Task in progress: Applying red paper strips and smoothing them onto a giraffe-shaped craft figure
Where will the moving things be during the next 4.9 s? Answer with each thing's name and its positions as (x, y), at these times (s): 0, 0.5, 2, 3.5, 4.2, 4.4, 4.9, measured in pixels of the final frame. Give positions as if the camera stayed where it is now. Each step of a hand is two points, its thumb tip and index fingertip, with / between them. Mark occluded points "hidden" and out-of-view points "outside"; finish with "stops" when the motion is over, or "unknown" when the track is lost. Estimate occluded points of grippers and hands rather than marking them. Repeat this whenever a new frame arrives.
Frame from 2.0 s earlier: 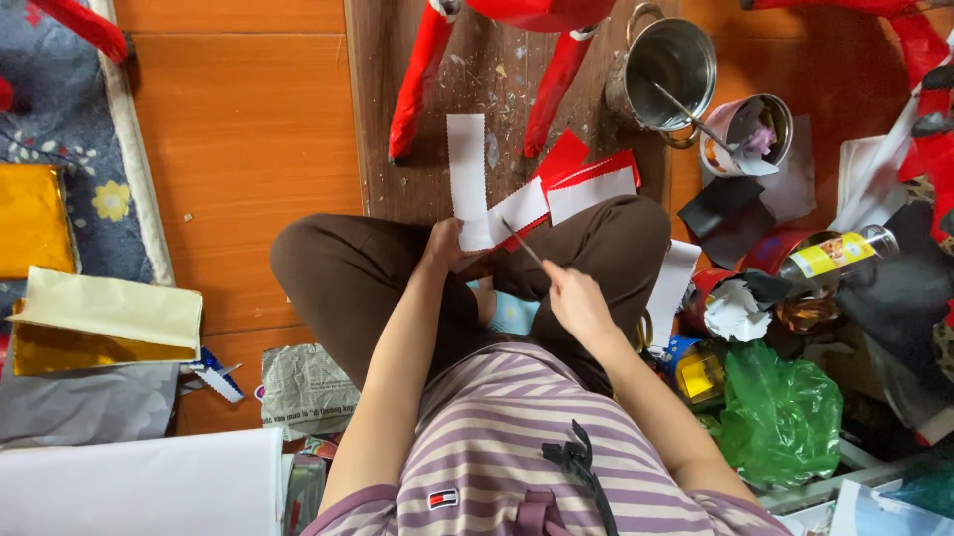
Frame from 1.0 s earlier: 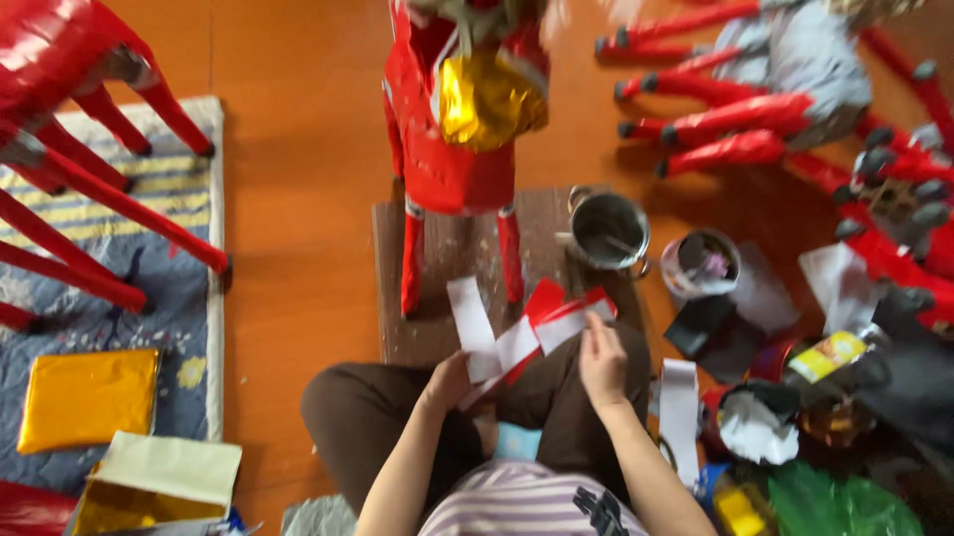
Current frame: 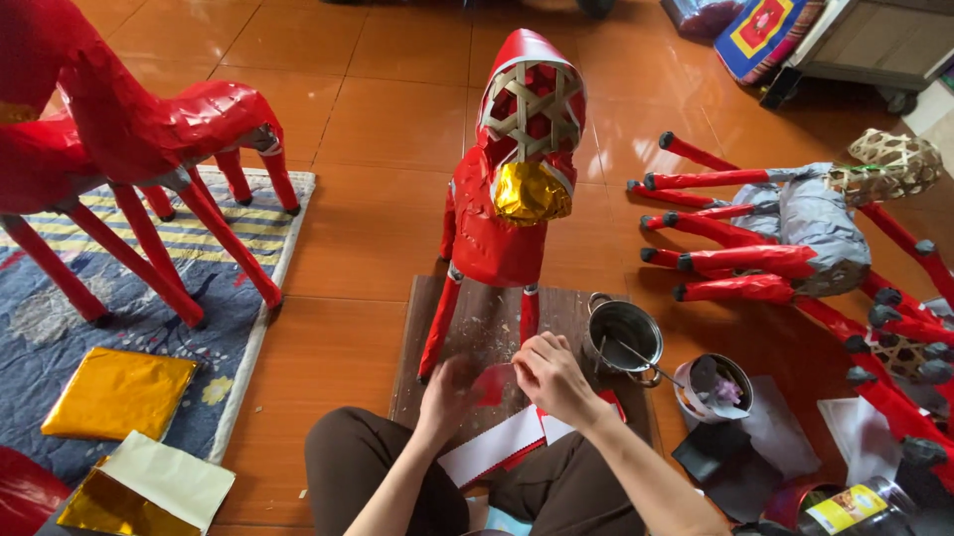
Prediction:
red paper strip with white back: (490, 383) (595, 231) (516, 73) hidden hidden hidden hidden
red paper strip with white back: (559, 427) (559, 427) (559, 427) (559, 427) (511, 415) (507, 410) (464, 401)
left hand: (482, 391)/(471, 367) (431, 231)/(431, 219) (472, 91)/(480, 59) (458, 435)/(459, 431) (488, 444)/(489, 411) (485, 432)/(487, 419) (448, 436)/(443, 415)
right hand: (518, 361)/(514, 363) (700, 199)/(671, 205) (562, 86)/(550, 105) (507, 442)/(508, 446) (515, 416)/(513, 413) (502, 407)/(498, 402) (612, 383)/(617, 361)

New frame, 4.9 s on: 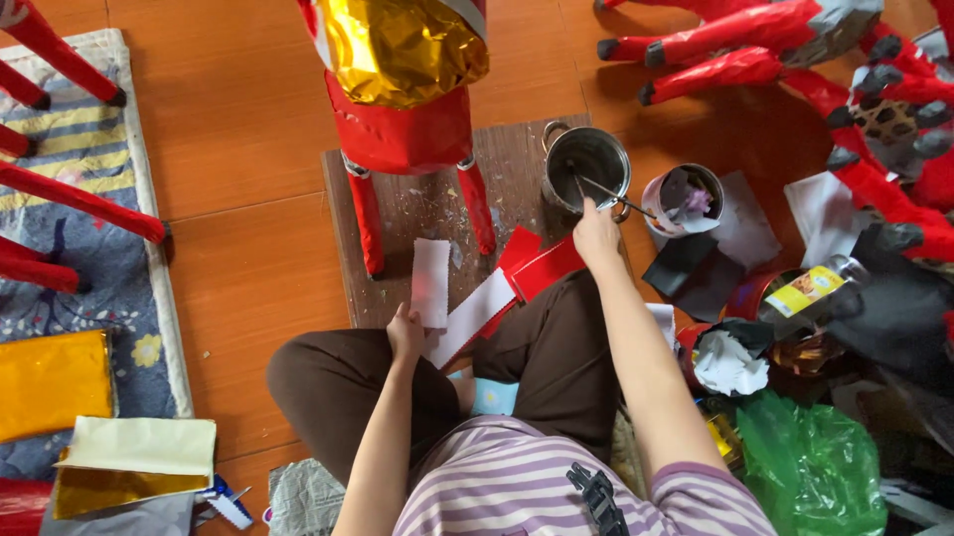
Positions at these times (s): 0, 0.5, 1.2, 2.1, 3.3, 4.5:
thin glue applicator stick: (581, 194) (557, 215) (438, 308) (445, 346) (471, 273) (603, 231)
red paper strip with white back: (431, 281) (434, 287) (428, 290) (428, 279) (437, 286) (458, 301)
red paper strip with white back: hidden hidden (416, 298) (417, 284) (421, 286) (442, 334)
left hand: (424, 317)/(413, 298) (421, 318)/(414, 313) (422, 311)/(425, 305) (427, 303)/(426, 302) (435, 306)/(429, 308) (411, 256)/(421, 250)
right hand: (582, 224)/(585, 199) (560, 244)/(554, 235) (477, 328)/(465, 319) (480, 369)/(469, 359) (499, 301)/(483, 283) (475, 266)/(477, 264)

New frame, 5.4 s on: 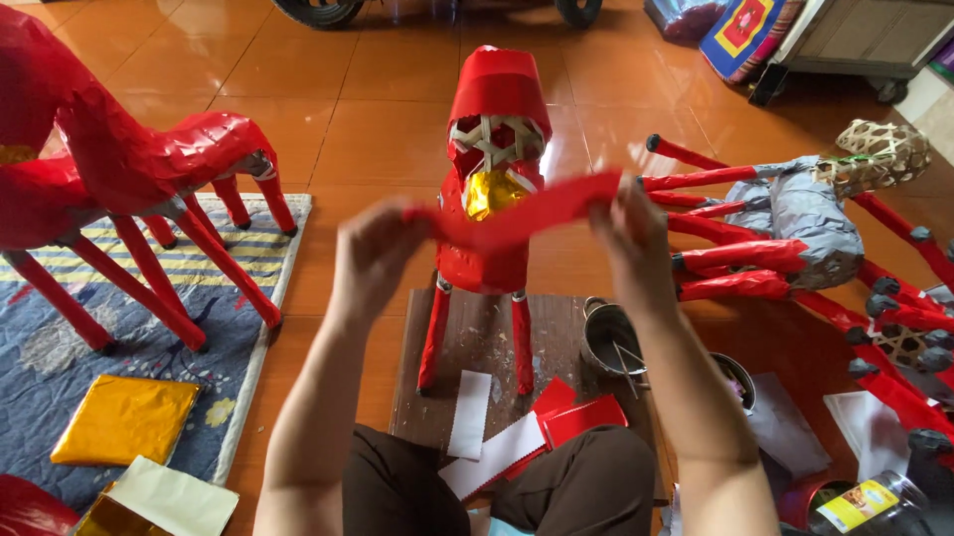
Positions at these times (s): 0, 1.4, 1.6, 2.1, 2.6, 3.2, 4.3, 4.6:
thin glue applicator stick: (625, 369) (625, 369) (625, 369) (625, 369) (625, 369) (614, 382) (475, 423) (472, 422)
red paper strip with white back: (507, 225) (490, 130) (492, 123) (485, 132) hidden hidden hidden hidden
red paper strip with white back: (470, 414) (470, 414) (470, 414) (470, 414) (470, 414) (470, 414) (451, 421) (446, 421)
left hand: (437, 221)/(442, 225) (436, 115)/(440, 101) (418, 134)/(432, 93) (424, 155)/(432, 114) (414, 319)/(409, 303) (472, 469)/(456, 461) (470, 463)/(464, 461) (462, 464)/(462, 464)
right hand: (586, 204)/(580, 217) (527, 144)/(552, 101) (556, 140)/(556, 101) (510, 168)/(537, 134) (599, 301)/(595, 298) (622, 413)/(627, 406) (501, 448)/(490, 439) (496, 455)/(483, 441)

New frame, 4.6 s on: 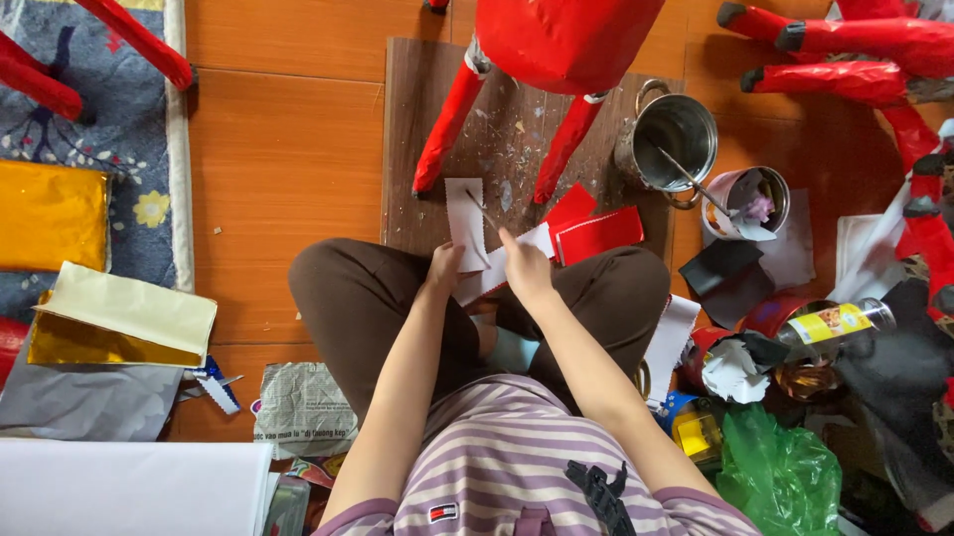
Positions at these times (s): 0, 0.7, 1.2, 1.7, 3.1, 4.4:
thin glue applicator stick: (486, 214) (511, 256) (507, 200) (674, 193) hidden (798, 250)
red paper strip with white back: (467, 223) (471, 200) (487, 212) (520, 254) outside outside
left hand: (462, 242)/(459, 239) (456, 224)/(451, 224) (461, 227)/(456, 228) (485, 224)/(490, 223) outside outside
right hand: (514, 253)/(498, 236) (539, 289)/(529, 276) (528, 244)/(514, 219) (666, 230)/(669, 213) outside outside

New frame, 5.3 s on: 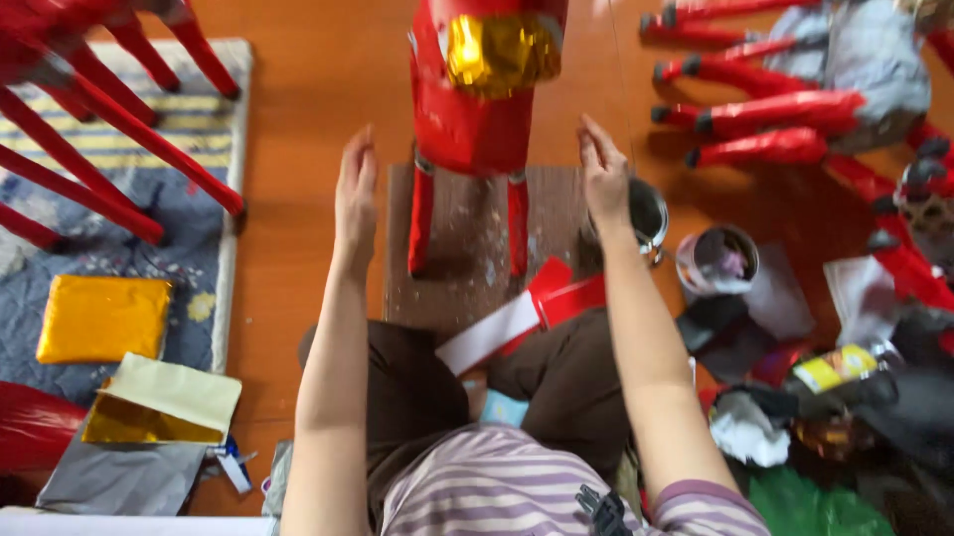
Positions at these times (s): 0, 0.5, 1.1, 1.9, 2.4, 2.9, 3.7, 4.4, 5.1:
thin glue applicator stick: (648, 226) (653, 225) (594, 235) (483, 305) (493, 307) (511, 355) (509, 264) (602, 258) (658, 251)
red paper strip with white back: (487, 332) (487, 332) (507, 293) (461, 298) (467, 294) (474, 283) (481, 290) (498, 269) (480, 255)
left hand: (382, 166)/(378, 145) (488, 342)/(467, 327) (475, 333)/(468, 334) (468, 334)/(464, 322) (468, 337)/(473, 342) (465, 325)/(462, 326) (473, 326)/(470, 327) (479, 276)/(494, 273) (474, 253)/(510, 239)
right hand: (582, 152)/(586, 133) (652, 259)/(656, 240) (590, 269)/(578, 269) (514, 336)/(505, 320) (514, 339)/(503, 315) (540, 388)/(526, 372) (525, 299)/(517, 283) (600, 314)/(596, 307) (509, 233)/(514, 234)

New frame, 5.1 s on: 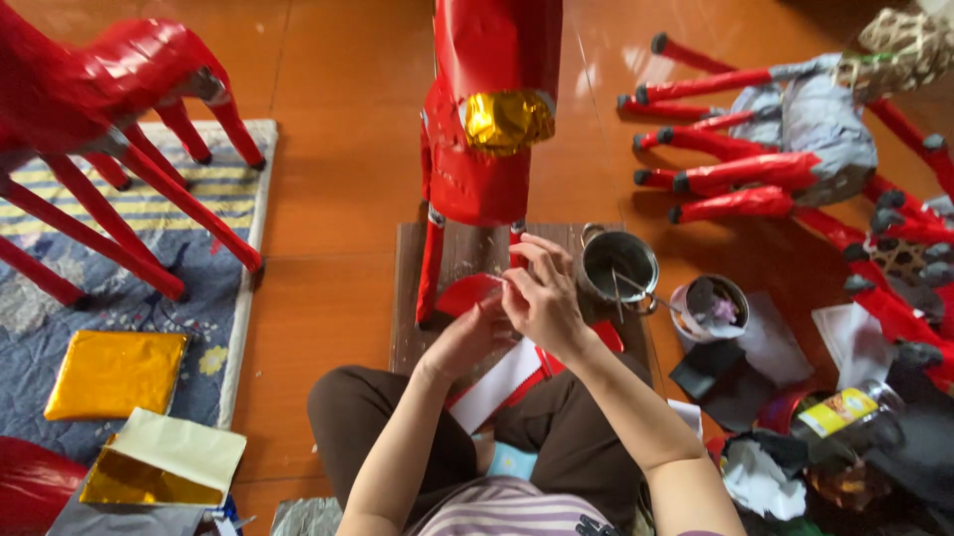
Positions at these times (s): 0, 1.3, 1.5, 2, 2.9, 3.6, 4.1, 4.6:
red paper strip with white back: (474, 292) (464, 54) (464, 54) (468, 55) (477, 52) (470, 49) (470, 54) (455, 44)
left hand: (473, 301)/(506, 289) (389, 40)/(389, 42) (393, 40)/(393, 39) (412, 37)/(407, 25) (437, 75)/(425, 50) (436, 43)/outside (443, 49)/outside (482, 30)/outside
right hand: (503, 280)/(507, 280) (543, 58)/(535, 59) (538, 63)/(529, 65) (526, 65)/(514, 67) (501, 107)/(507, 72) (499, 47)/outside (490, 54)/outside (498, 53)/outside

